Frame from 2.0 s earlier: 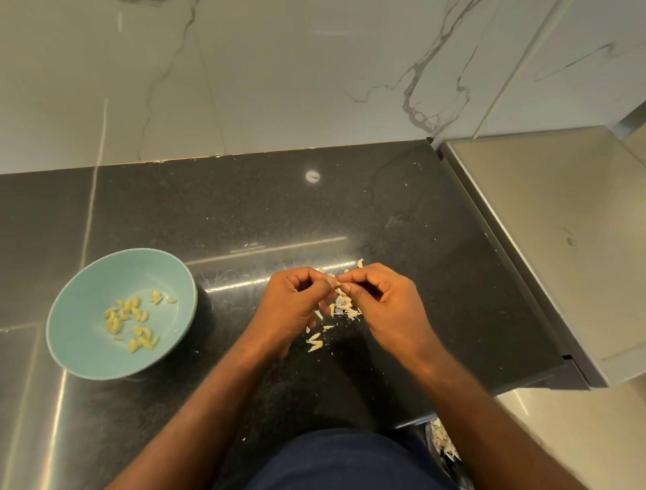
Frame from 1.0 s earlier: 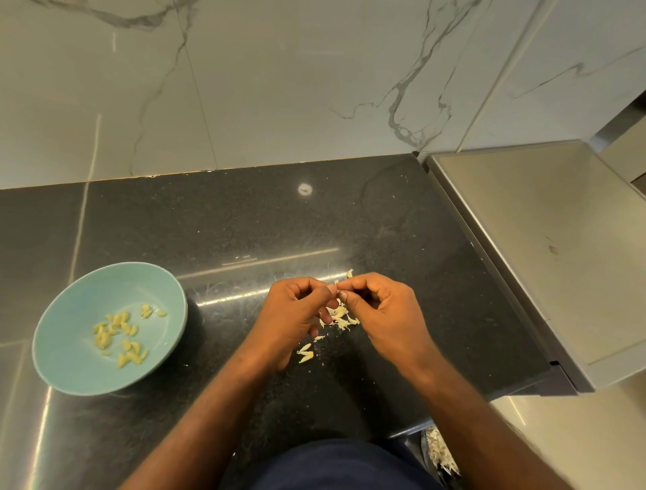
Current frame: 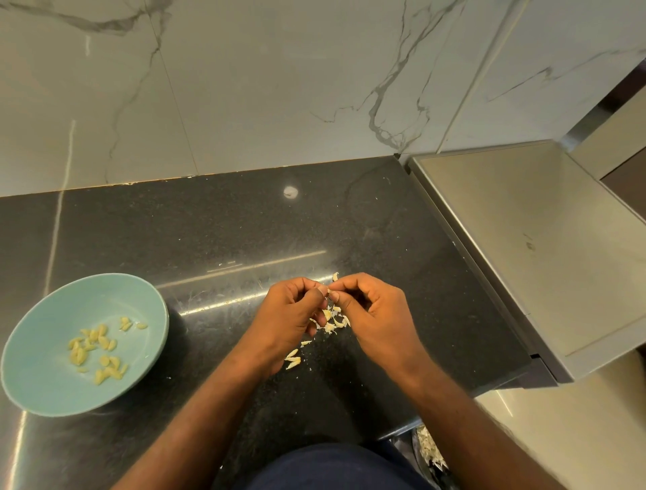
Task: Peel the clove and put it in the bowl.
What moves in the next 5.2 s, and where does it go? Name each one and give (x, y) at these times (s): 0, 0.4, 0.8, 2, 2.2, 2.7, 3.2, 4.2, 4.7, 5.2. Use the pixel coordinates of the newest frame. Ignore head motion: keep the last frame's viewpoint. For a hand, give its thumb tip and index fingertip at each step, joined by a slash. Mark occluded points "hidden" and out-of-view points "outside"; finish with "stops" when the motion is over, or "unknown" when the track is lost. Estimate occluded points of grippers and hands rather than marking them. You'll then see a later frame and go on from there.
small garlic clove: (327, 291) (331, 288) (331, 284) (349, 282) (343, 276) (350, 266) (349, 267) (343, 272) (347, 272) (337, 272)
left hand: (324, 286)/(330, 300) (327, 283)/(335, 298) (328, 280)/(336, 292) (343, 278)/(350, 280) (338, 274)/(344, 276) (344, 262)/(354, 266) (343, 260)/(351, 267) (338, 271)/(344, 267) (344, 274)/(348, 277) (335, 273)/(335, 267)
right hand: (334, 294)/(328, 289) (339, 290)/(334, 283) (339, 290)/(333, 283) (349, 282)/(346, 288) (348, 278)/(340, 285) (354, 266)/(345, 272) (353, 265)/(348, 277) (346, 270)/(341, 282) (354, 265)/(349, 268) (342, 275)/(338, 270)

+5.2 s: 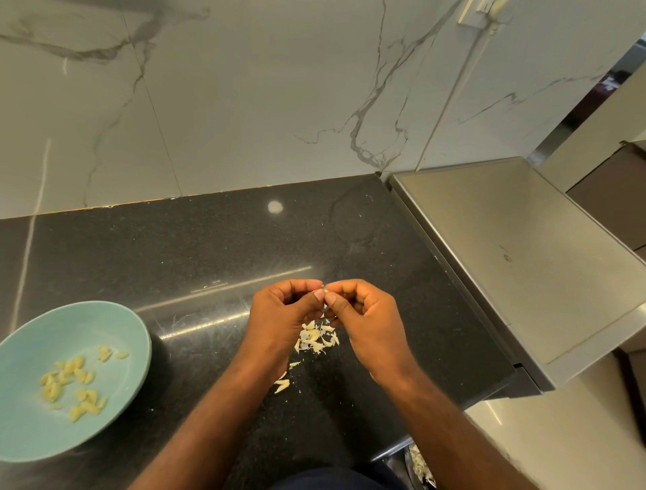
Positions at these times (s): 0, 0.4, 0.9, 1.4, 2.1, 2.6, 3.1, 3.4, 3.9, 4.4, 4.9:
small garlic clove: (324, 292) (325, 298) (318, 299) (311, 302) (315, 319) (310, 314) (322, 307) (308, 301) (327, 303) (330, 301) (315, 307)
left hand: (322, 293)/(321, 287) (320, 299)/(324, 301) (311, 300)/(317, 305) (309, 301)/(315, 309) (314, 318)/(317, 317) (302, 319)/(306, 331) (322, 304)/(324, 328) (310, 294)/(311, 321) (326, 295)/(322, 319) (333, 298)/(327, 323) (314, 304)/(312, 324)
right hand: (329, 295)/(324, 290) (329, 297)/(320, 309) (325, 297)/(317, 304) (316, 309)/(307, 305) (319, 315)/(315, 323) (311, 315)/(313, 332) (325, 309)/(324, 332) (339, 293)/(344, 324) (329, 309)/(326, 315) (334, 307)/(339, 336) (326, 311)/(322, 311)

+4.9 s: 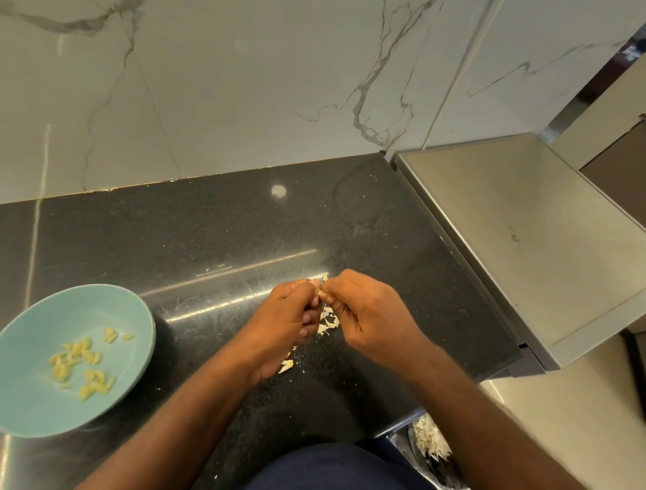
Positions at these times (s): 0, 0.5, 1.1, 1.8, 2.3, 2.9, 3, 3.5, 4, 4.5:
small garlic clove: (317, 288) (307, 274) (317, 281) (341, 284) (334, 279) hidden hidden hidden hidden hidden
slender garlic clove: (287, 364) (287, 364) (287, 364) (287, 364) (287, 364) (287, 364) (287, 364) (287, 364) (285, 356) (300, 330)
left hand: (316, 285)/(314, 305) (306, 267)/(312, 295) (313, 268)/(323, 299) (342, 284)/(341, 285) (285, 276)/(302, 286) (214, 332)/(222, 327) (219, 325)/(227, 326) (237, 327)/(239, 324) (234, 325)/(240, 325) (292, 331)/(297, 320)
right hand: (328, 293)/(324, 293) (339, 280)/(334, 277) (323, 288)/(317, 287) (338, 287)/(337, 291) (336, 278)/(329, 266) (183, 268)/(168, 270) (223, 270)/(213, 283) (281, 346)/(280, 349) (287, 354)/(285, 357) (303, 325)/(292, 338)

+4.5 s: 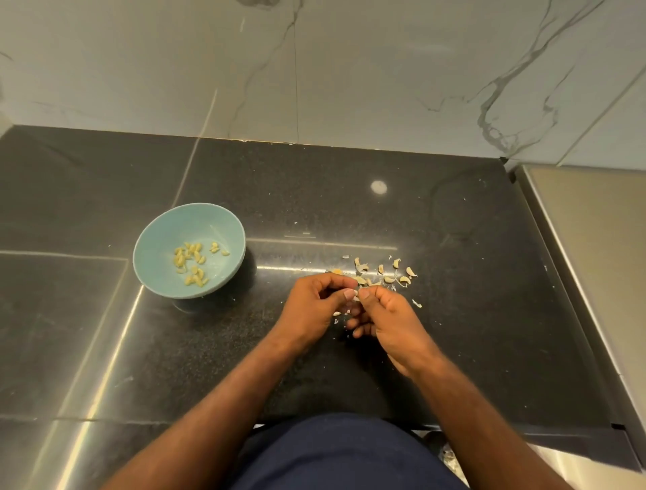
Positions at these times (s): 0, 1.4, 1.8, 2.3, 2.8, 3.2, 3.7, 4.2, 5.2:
slender garlic clove: (356, 295) (369, 275) (364, 273) (363, 274) (366, 261) (369, 272) (373, 275) (367, 268) (381, 275)
left hand: (349, 293)/(357, 284) (364, 275)/(366, 274) (360, 273)/(365, 271) (356, 275)/(362, 272) (363, 262)/(364, 261) (366, 277)/(368, 263) (365, 274)/(369, 276) (361, 268)/(366, 270) (385, 268)/(369, 283)
right hand: (361, 292)/(347, 300) (374, 277)/(370, 272) (361, 273)/(365, 278) (363, 274)/(363, 280) (391, 270)/(385, 278) (374, 275)/(371, 268) (380, 274)/(372, 274) (368, 274)/(368, 264) (382, 275)/(385, 299)

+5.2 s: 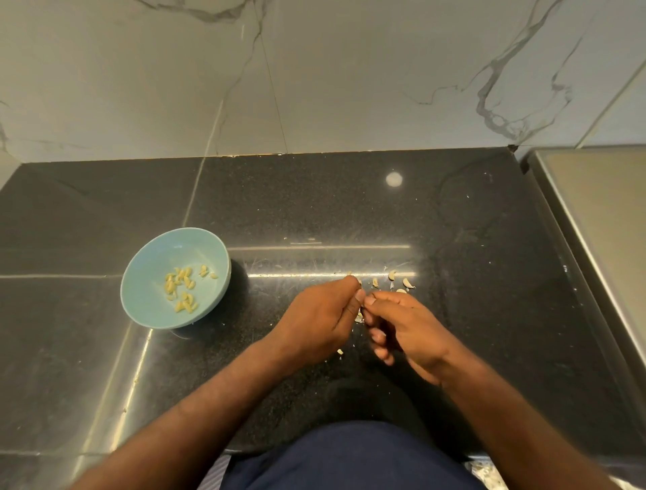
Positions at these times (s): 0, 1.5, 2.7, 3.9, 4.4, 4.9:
slender garlic clove: (363, 297) (365, 281) (362, 284) (369, 291) (368, 289) (367, 295)
left hand: (365, 291)/(353, 305) (359, 267)/(364, 298) (358, 281)/(363, 288) (368, 294)/(366, 298) (362, 292)/(365, 296) (361, 293)/(367, 295)
right hand: (365, 297)/(367, 325) (372, 283)/(364, 282) (367, 304)/(368, 277) (375, 295)/(375, 279) (375, 291)/(367, 280) (389, 280)/(388, 271)

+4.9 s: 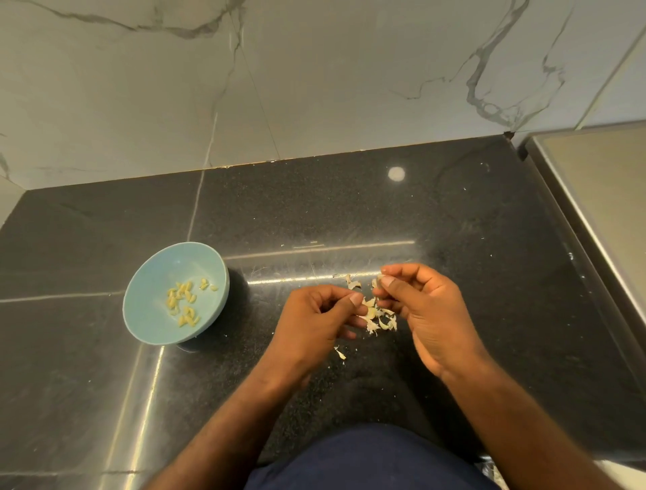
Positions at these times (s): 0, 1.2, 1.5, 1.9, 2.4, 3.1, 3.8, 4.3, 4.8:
slender garlic clove: (362, 299) (358, 294) (355, 294) (354, 297) (346, 297) (346, 295) (347, 292) (342, 294) (340, 300)
left hand: (356, 298)/(363, 299) (352, 292)/(357, 314) (352, 289)/(354, 316) (352, 300)/(349, 308) (344, 300)/(350, 310) (344, 298)/(350, 304) (343, 293)/(349, 298) (337, 295)/(344, 299) (336, 302)/(336, 307)
right hand: (384, 282)/(382, 273) (360, 296)/(362, 314) (357, 295)/(361, 317) (356, 285)/(363, 319) (348, 300)/(342, 291) (349, 299)/(336, 281) (349, 301)/(345, 283) (346, 304)/(343, 283) (337, 310)/(335, 293)

